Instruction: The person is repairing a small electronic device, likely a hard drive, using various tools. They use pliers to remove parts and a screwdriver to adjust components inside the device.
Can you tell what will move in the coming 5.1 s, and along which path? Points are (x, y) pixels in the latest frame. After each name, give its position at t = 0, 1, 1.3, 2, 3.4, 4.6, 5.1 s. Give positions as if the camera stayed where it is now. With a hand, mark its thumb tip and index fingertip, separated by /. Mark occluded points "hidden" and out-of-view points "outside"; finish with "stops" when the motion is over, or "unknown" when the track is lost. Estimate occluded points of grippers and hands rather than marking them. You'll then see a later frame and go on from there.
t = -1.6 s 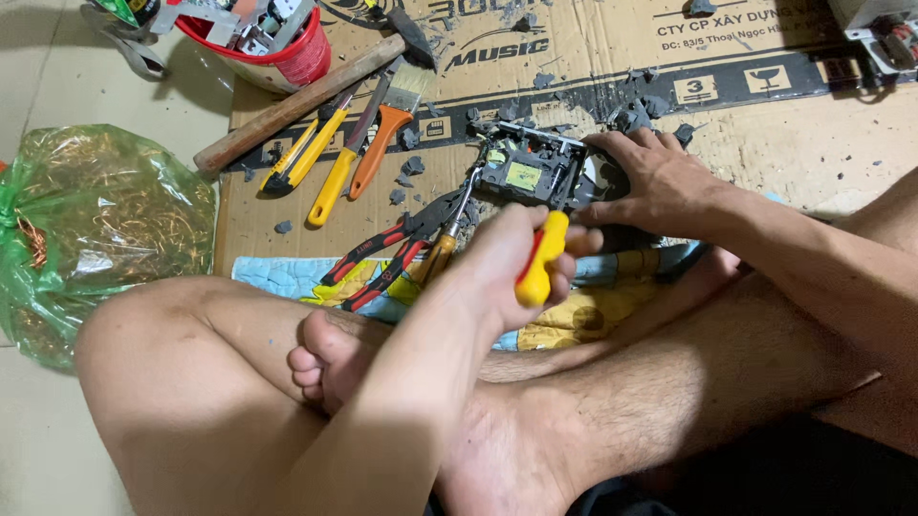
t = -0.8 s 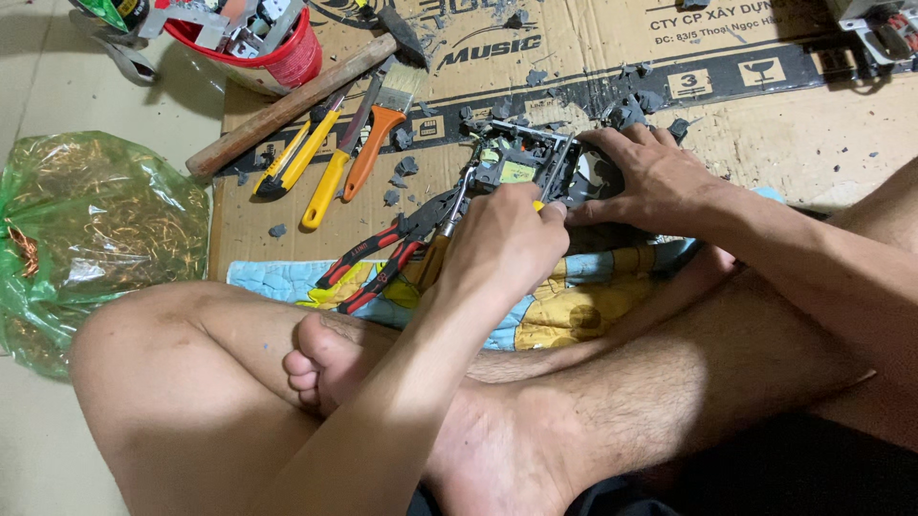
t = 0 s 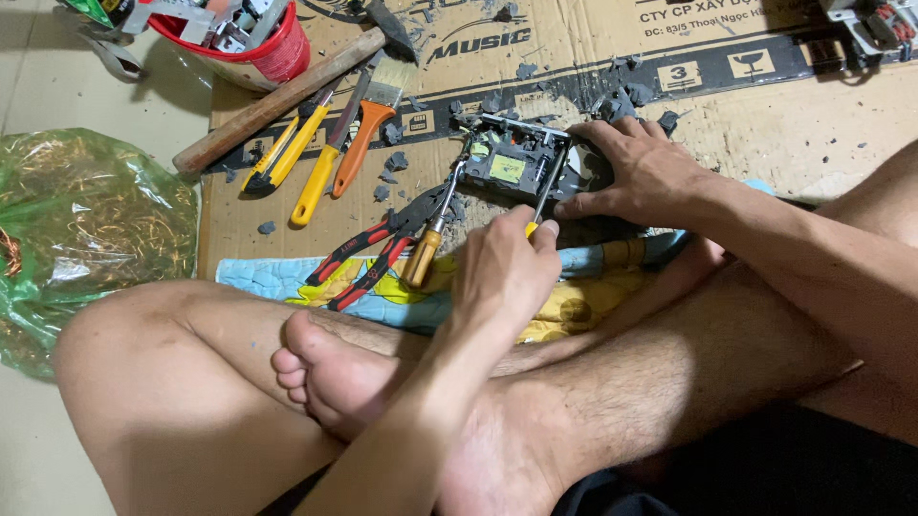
yellow and red screwdriver: (534, 224) (521, 223) (529, 222) (528, 234) (536, 253) (526, 273) (546, 179)
left hand: (555, 235)/(548, 240) (534, 233)/(529, 231) (542, 227)/(534, 228) (543, 238)/(538, 240) (560, 228)/(549, 238) (544, 210)/(542, 211) (541, 192)/(537, 202)

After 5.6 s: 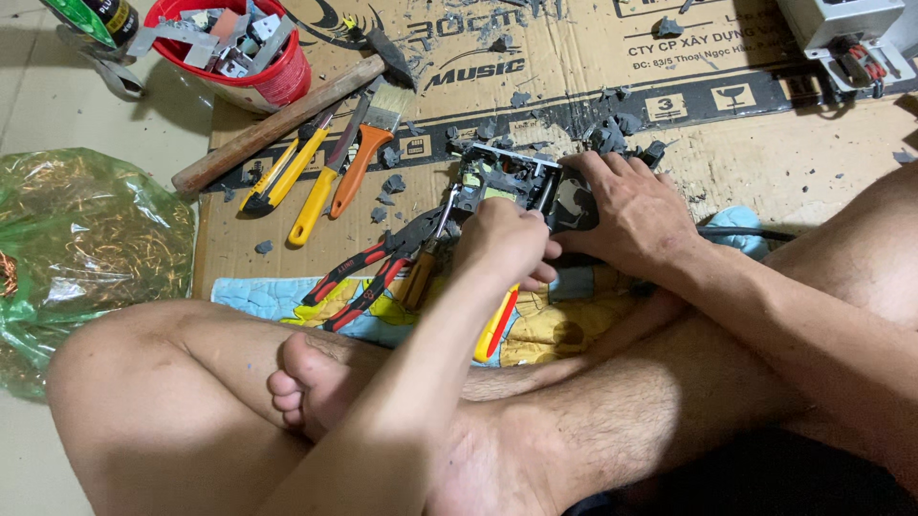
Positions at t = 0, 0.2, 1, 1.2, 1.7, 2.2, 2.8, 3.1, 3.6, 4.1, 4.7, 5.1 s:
yellow and red screwdriver: (511, 290) (509, 289) (518, 266) (503, 319) (511, 246) (414, 242) (415, 120) (407, 136) (403, 152) (414, 141) (394, 153) (383, 172)
left hand: (536, 219)/(557, 248) (544, 215)/(540, 226) (552, 209)/(560, 222) (549, 210)/(536, 203) (538, 198)/(548, 209) (525, 202)/(515, 186) (514, 170)/(513, 168) (521, 174)/(512, 178) (524, 166)/(520, 172) (516, 166)/(515, 170) (524, 165)/(526, 172) (530, 173)/(539, 178)
right hand: (546, 243)/(566, 163) (548, 241)/(565, 163) (548, 238)/(564, 161) (545, 240)/(566, 163) (537, 241)/(564, 162) (539, 246)/(563, 166) (537, 244)/(563, 166) (537, 243)/(562, 164) (537, 241)/(561, 162) (537, 240)/(562, 163) (531, 235)/(562, 159) (558, 185)/(563, 174)

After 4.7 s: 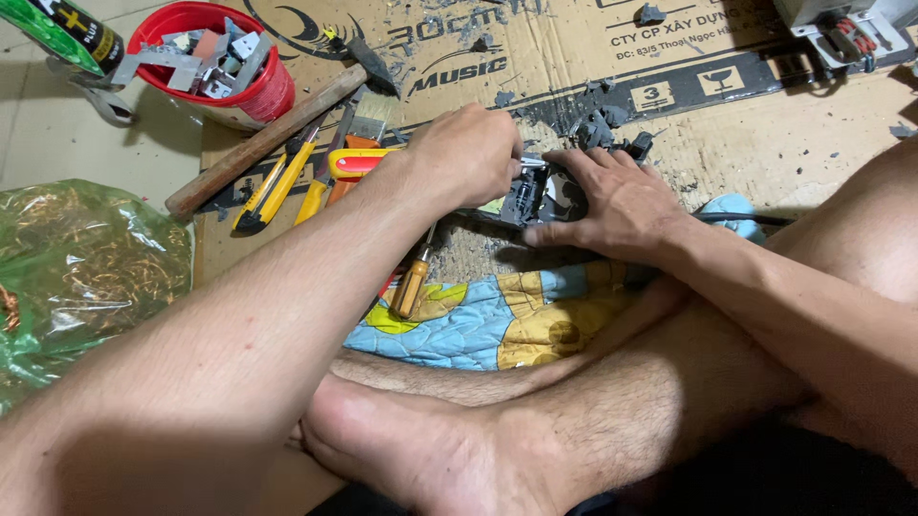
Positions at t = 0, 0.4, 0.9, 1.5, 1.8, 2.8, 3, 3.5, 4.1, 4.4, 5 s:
yellow and red screwdriver: (380, 163) (369, 183) (418, 211) (415, 275) (404, 288) (451, 285) (478, 178) (485, 194) (493, 213) (477, 199) (493, 213)
black opened electronic device: (536, 196) (535, 200) (514, 198) (514, 207) (514, 207) (530, 195) stops
left hand: (511, 166)/(514, 173) (516, 175)/(526, 180) (405, 224)/(426, 237) (409, 290)/(422, 278) (407, 307)/(418, 297) (444, 231)/(459, 224) (449, 197)/(458, 196) (470, 209)/(474, 206) (483, 250)/(488, 222) (462, 217)/(472, 211) (494, 249)/(499, 226)
right hand: (523, 236)/(551, 157) (548, 184)/(552, 172) (479, 199)/(473, 191) (197, 9)/outside (430, 120)/(446, 102) (538, 246)/(560, 167) (532, 245)/(561, 170) (525, 246)/(560, 175) (527, 248)/(565, 176) (538, 241)/(579, 176) (527, 239)/(578, 178)

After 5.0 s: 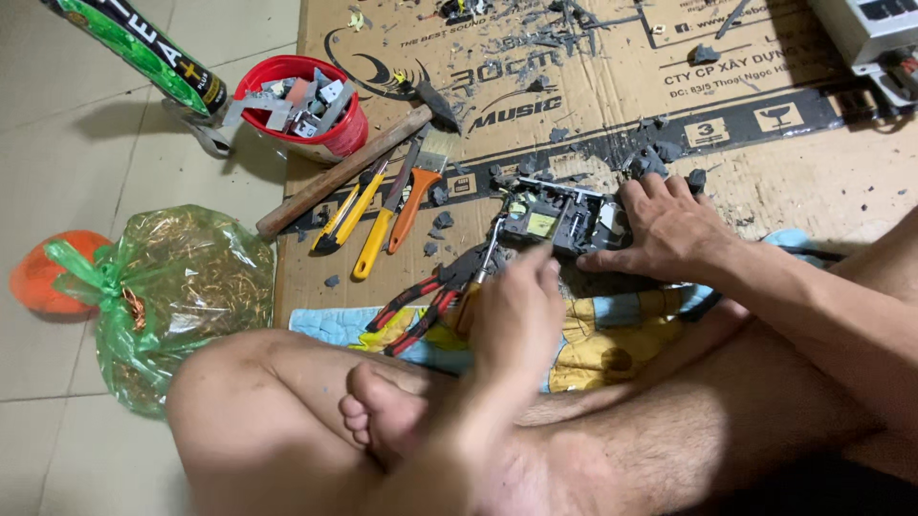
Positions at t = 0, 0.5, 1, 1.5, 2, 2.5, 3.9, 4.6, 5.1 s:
yellow and red screwdriver: (551, 241) (548, 231) (545, 221) (426, 219) (372, 249) stops
black opened electronic device: (585, 222) (582, 230) (580, 206) (572, 210) (591, 210) (597, 218) (596, 204) (575, 238) (571, 237)
red and black pliers: (433, 298) (433, 298) (433, 298) (433, 298) (433, 298) (447, 287) (526, 288) (507, 291) (446, 262)
small amber-handled screwdriver: (480, 275) (480, 275) (480, 275) (480, 275) (458, 281) (408, 269) stops
left hand: (552, 274)/(555, 252) (510, 222)/(514, 223) (542, 265)/(553, 245) (444, 252)/(428, 219) (460, 293)/(448, 276) (430, 329)/(420, 289) (525, 325)/(530, 311) (528, 332)/(521, 323) (457, 287)/(444, 283)
right hand: (578, 264)/(629, 208) (620, 251)/(625, 212) (574, 258)/(632, 207) (579, 256)/(595, 179) (607, 252)/(611, 174) (606, 264)/(617, 191) (621, 207)/(640, 163) (585, 278)/(597, 203) (574, 284)/(593, 199)

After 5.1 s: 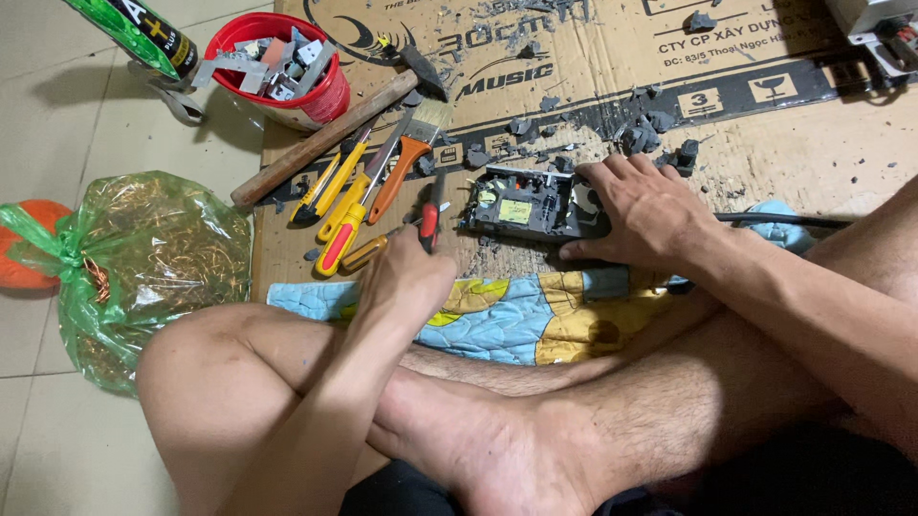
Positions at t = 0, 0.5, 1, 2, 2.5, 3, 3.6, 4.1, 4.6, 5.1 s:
black opened electronic device: (559, 206) (569, 196) (561, 218) (563, 230) (579, 223) (561, 214) (563, 219) (578, 218) (562, 217) (561, 219)
red and black pliers: (429, 229) (443, 261) (471, 246) stops
small amber-handled screwdriver: (384, 244) (384, 244) (395, 211) hidden hidden hidden (551, 201) (544, 196) (538, 191) (542, 198)
left hand: (441, 258)/(427, 255) (463, 270)/(432, 271) (403, 240)/(391, 228) (538, 176)/(540, 163) (552, 177)/(550, 190) (532, 224)/(532, 232) (527, 225)/(527, 213) (547, 210)/(546, 219) (522, 203)/(525, 208) (526, 208)/(524, 212)
right hand: (561, 257)/(582, 171) (582, 242)/(607, 169) (555, 263)/(589, 182) (553, 268)/(588, 196) stops

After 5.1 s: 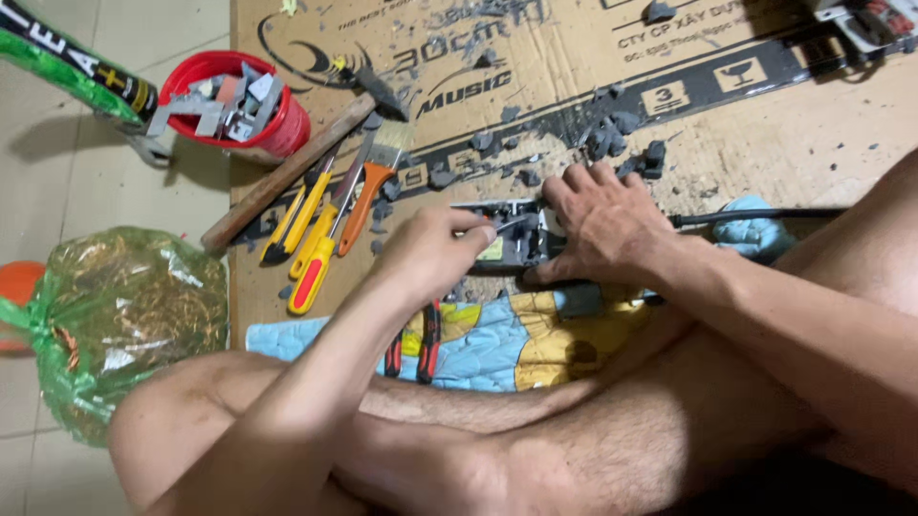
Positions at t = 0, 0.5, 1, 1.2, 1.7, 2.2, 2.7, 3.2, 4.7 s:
small amber-handled screwdriver: (496, 229) (461, 290) (447, 287) (453, 299) (468, 289) (483, 279) (499, 269) (474, 280) (469, 311)
left hand: (487, 236)/(490, 235) (460, 293)/(465, 290) (447, 298)/(453, 292) (454, 307)/(458, 298) (473, 269)/(481, 266) (495, 232)/(501, 241) (488, 270)/(499, 270) (456, 291)/(473, 292) (467, 313)/(484, 299)
right hand: (531, 283)/(559, 206) (539, 247)/(532, 225) (545, 198)/(535, 184) (627, 134)/(665, 115) (530, 277)/(574, 194) (541, 276)/(570, 202) (583, 255)/(566, 198) (587, 259)/(566, 196) (532, 257)/(535, 222)

